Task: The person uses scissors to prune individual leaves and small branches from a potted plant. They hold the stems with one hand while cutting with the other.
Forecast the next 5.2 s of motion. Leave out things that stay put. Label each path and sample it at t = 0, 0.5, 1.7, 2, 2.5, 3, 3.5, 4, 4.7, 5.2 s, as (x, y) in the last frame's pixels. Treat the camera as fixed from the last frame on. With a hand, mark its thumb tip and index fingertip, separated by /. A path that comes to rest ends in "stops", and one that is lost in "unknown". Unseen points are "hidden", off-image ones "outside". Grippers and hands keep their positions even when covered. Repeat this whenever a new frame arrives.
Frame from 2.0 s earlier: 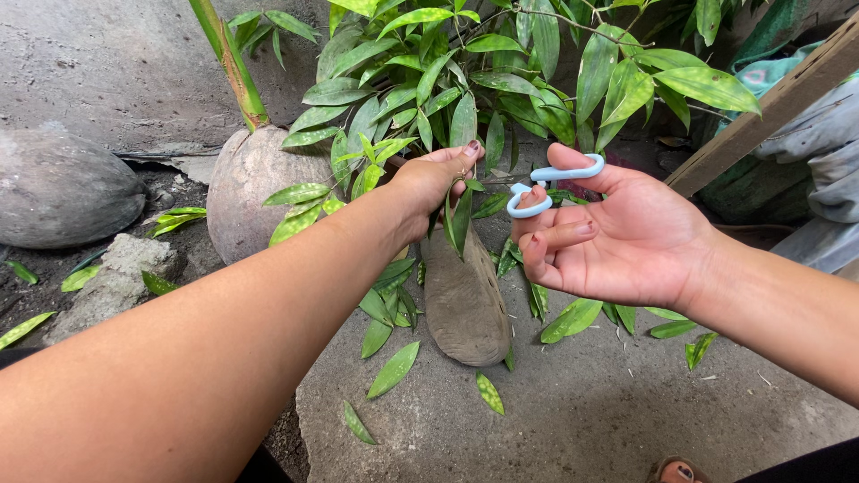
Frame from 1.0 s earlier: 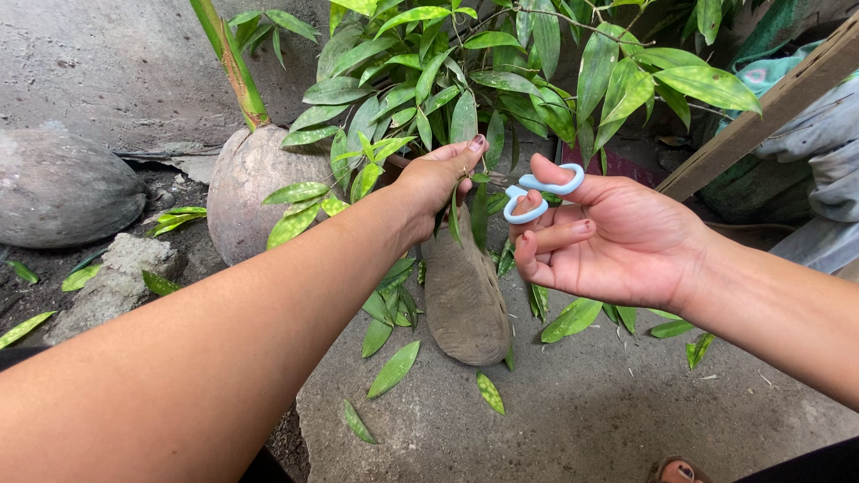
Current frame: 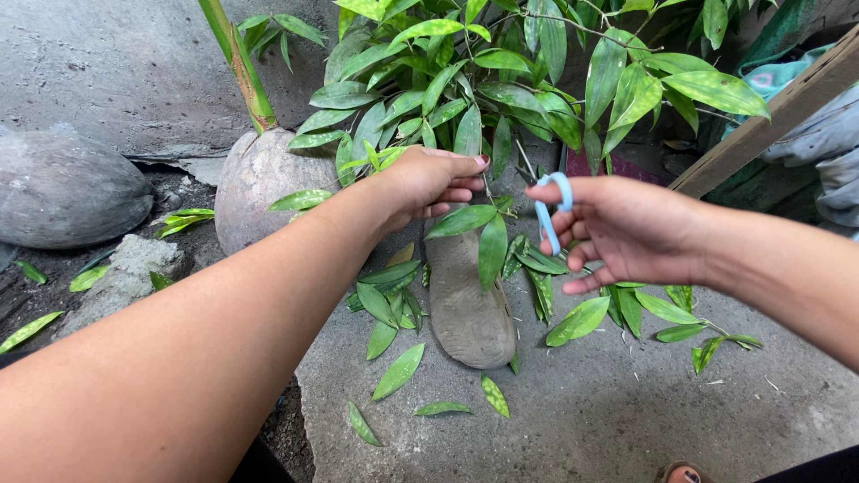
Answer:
light blue-handled scissors: (542, 190) (529, 181) (503, 178) (504, 178) (508, 179) (499, 192) (501, 192) (493, 191) (490, 166) (492, 167)
sprig of dark green leaves: (486, 228) (480, 216) (448, 238) (445, 240) (445, 238) (434, 232) (414, 314) (405, 368) stops
left hand: (481, 164)/(483, 172) (484, 177)/(486, 160) (472, 204)/(472, 184) (469, 204)/(472, 184) (467, 203)/(470, 180) (460, 197)/(460, 194) (470, 165)/(476, 174) (361, 192)/(359, 195) (399, 159)/(400, 161) (390, 168)/(379, 168)
right hand: (533, 187)/(545, 230) (524, 178)/(543, 222) (504, 179)/(509, 202) (505, 182)/(513, 201) (507, 188)/(520, 204) (499, 206)/(512, 219) (488, 211)/(517, 226) (483, 198)/(506, 239) (495, 174)/(490, 205) (496, 174)/(493, 205)

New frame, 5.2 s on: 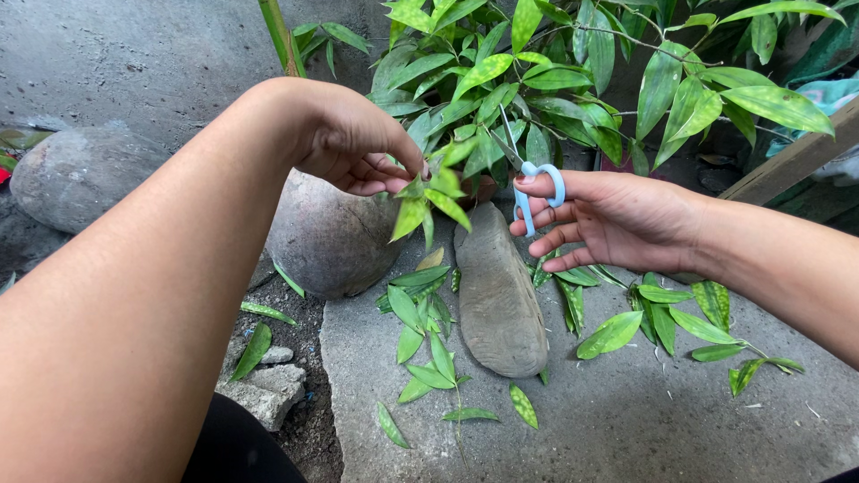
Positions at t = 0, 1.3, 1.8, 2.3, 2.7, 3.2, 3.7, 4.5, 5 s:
light blue-handled scissors: (525, 176) (535, 140) (527, 190) (531, 197) (536, 200) (534, 178) (525, 196) (535, 198) (536, 191)
left hand: (423, 174)/(412, 174) (453, 128)/(450, 122) (471, 151)/(462, 141) (469, 149)/(462, 138) (471, 148)/(463, 137) (456, 141)/(458, 138) (464, 137)/(461, 130) (467, 132)/(471, 139) (465, 133)/(472, 143)
right hand: (529, 183)/(524, 213) (555, 131)/(564, 182) (521, 204)/(550, 228) (520, 218)/(573, 223) (524, 221)/(574, 222) (520, 195)/(557, 211) (531, 208)/(561, 213) (538, 222)/(574, 221) (543, 221)/(580, 217)

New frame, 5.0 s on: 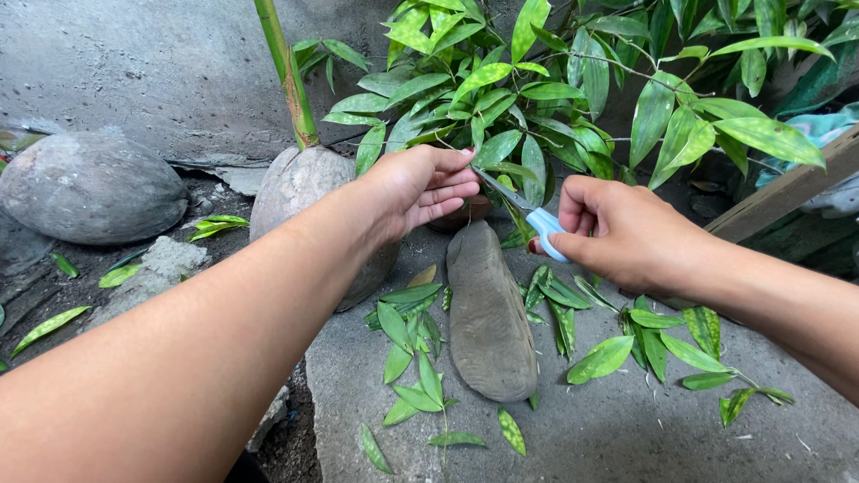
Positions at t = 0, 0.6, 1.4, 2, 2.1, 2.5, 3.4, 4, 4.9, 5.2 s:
light blue-handled scissors: (536, 216) (535, 198) (534, 210) (540, 206) (541, 205) (553, 180) (539, 192) (512, 197) (502, 186) (494, 185)
left hand: (466, 155)/(472, 165) (457, 146)/(465, 151) (461, 152)/(468, 155) (463, 152)/(470, 158) (464, 152)/(471, 158) (463, 160)/(469, 165) (413, 157)/(403, 175) (408, 148)/(398, 161) (408, 159)/(403, 166) (411, 163)/(406, 170)
right hand: (542, 246)/(578, 244) (527, 219)/(564, 229) (532, 243)/(580, 225) (546, 235)/(578, 219) (549, 234)/(577, 218) (541, 208)/(573, 213) (530, 226)/(548, 231) (506, 228)/(537, 226) (487, 216)/(523, 217) (480, 209)/(519, 214)

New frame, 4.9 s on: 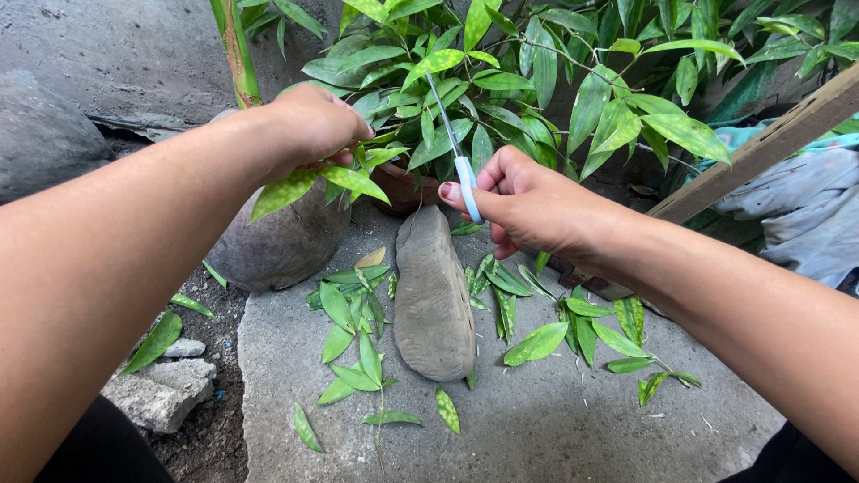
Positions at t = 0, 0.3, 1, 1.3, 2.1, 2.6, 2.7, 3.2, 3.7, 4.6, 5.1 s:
light blue-handled scissors: (462, 165) (454, 161) (460, 154) (457, 151) (455, 144) (449, 143) (451, 145) (483, 128) (485, 141) (488, 149) (495, 134)
left hand: (371, 134)/(366, 141) (374, 138)/(368, 145) (377, 144)/(376, 152) (386, 149)/(375, 154) (372, 141)/(377, 136) (412, 151)/(414, 143) (419, 155)/(417, 138) (468, 209)/(453, 182) (469, 189)/(470, 177) (423, 190)/(420, 193) (419, 180)/(422, 188)
right hand: (445, 193)/(481, 199) (439, 181)/(476, 194) (444, 173)/(465, 191) (447, 170)/(458, 191) (451, 163)/(445, 174) (449, 160)/(448, 172) (451, 162)/(449, 172) (478, 146)/(479, 160) (489, 155)/(488, 174) (480, 164)/(489, 182) (494, 147)/(484, 167)

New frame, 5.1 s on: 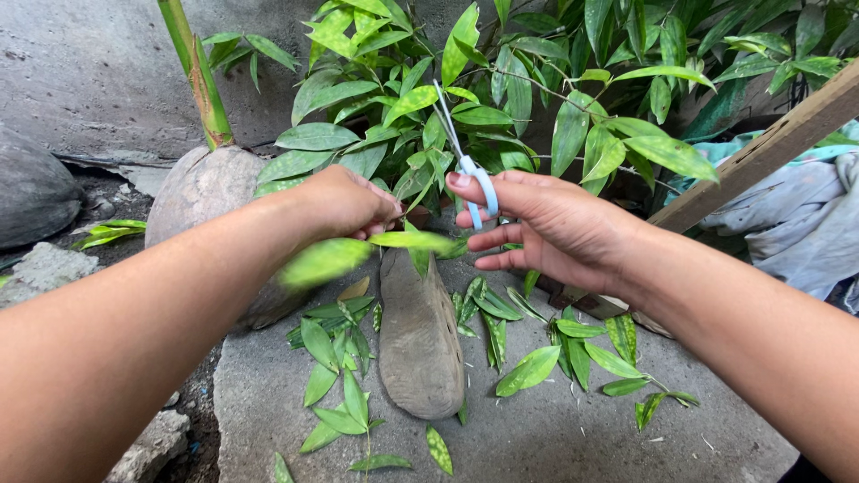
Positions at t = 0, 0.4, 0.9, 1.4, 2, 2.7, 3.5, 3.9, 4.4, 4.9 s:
light blue-handled scissors: (467, 166) (478, 144) (453, 168) (465, 173) (480, 179) (473, 189) (465, 180) (463, 177) (470, 169) (471, 175)
left hand: (396, 209)/(400, 217) (413, 203)/(414, 210) (436, 220)/(436, 219) (429, 210)/(425, 214) (412, 225)/(409, 225) (315, 165)/(286, 167) (337, 165)/(313, 171) (319, 105)/(301, 126) (417, 137)/(422, 158) (414, 169)/(429, 182)
right hand: (466, 182)/(459, 197) (473, 167)/(466, 178) (457, 187)/(447, 196) (466, 196)/(458, 209) (474, 198)/(474, 212) (474, 207)/(471, 220) (460, 201)/(461, 215) (458, 195)/(459, 210) (466, 190)/(465, 198) (473, 194)/(483, 203)

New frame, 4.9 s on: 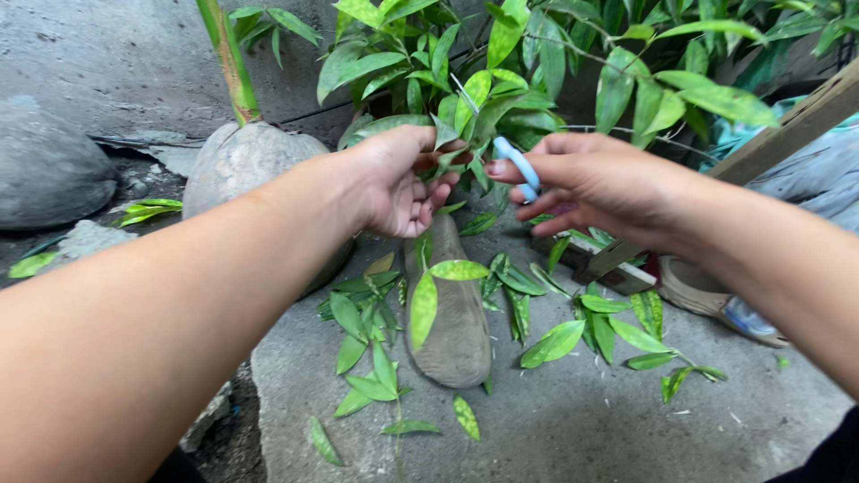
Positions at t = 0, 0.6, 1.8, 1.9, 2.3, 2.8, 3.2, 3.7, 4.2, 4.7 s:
light blue-handled scissors: (503, 149) (573, 199) (565, 134) (551, 151) (524, 186) (515, 192) (503, 191) (500, 176) (490, 186) (474, 196)
left hand: (443, 146)/(458, 159) (458, 138)/(452, 152) (445, 151)/(436, 166) (447, 154)/(437, 171) (451, 158)/(436, 176) (449, 162)/(444, 179) (445, 161)/(439, 175) (446, 134)/(437, 142) (437, 134)/(424, 150) (414, 153)/(410, 163)
right hand: (506, 167)/(514, 177) (588, 213)/(602, 209) (588, 116)/(588, 172) (575, 133)/(571, 176) (539, 195)/(535, 220) (520, 195)/(518, 223) (509, 201)/(504, 221) (498, 190)/(510, 210) (484, 199)/(498, 210) (471, 207)/(481, 220)

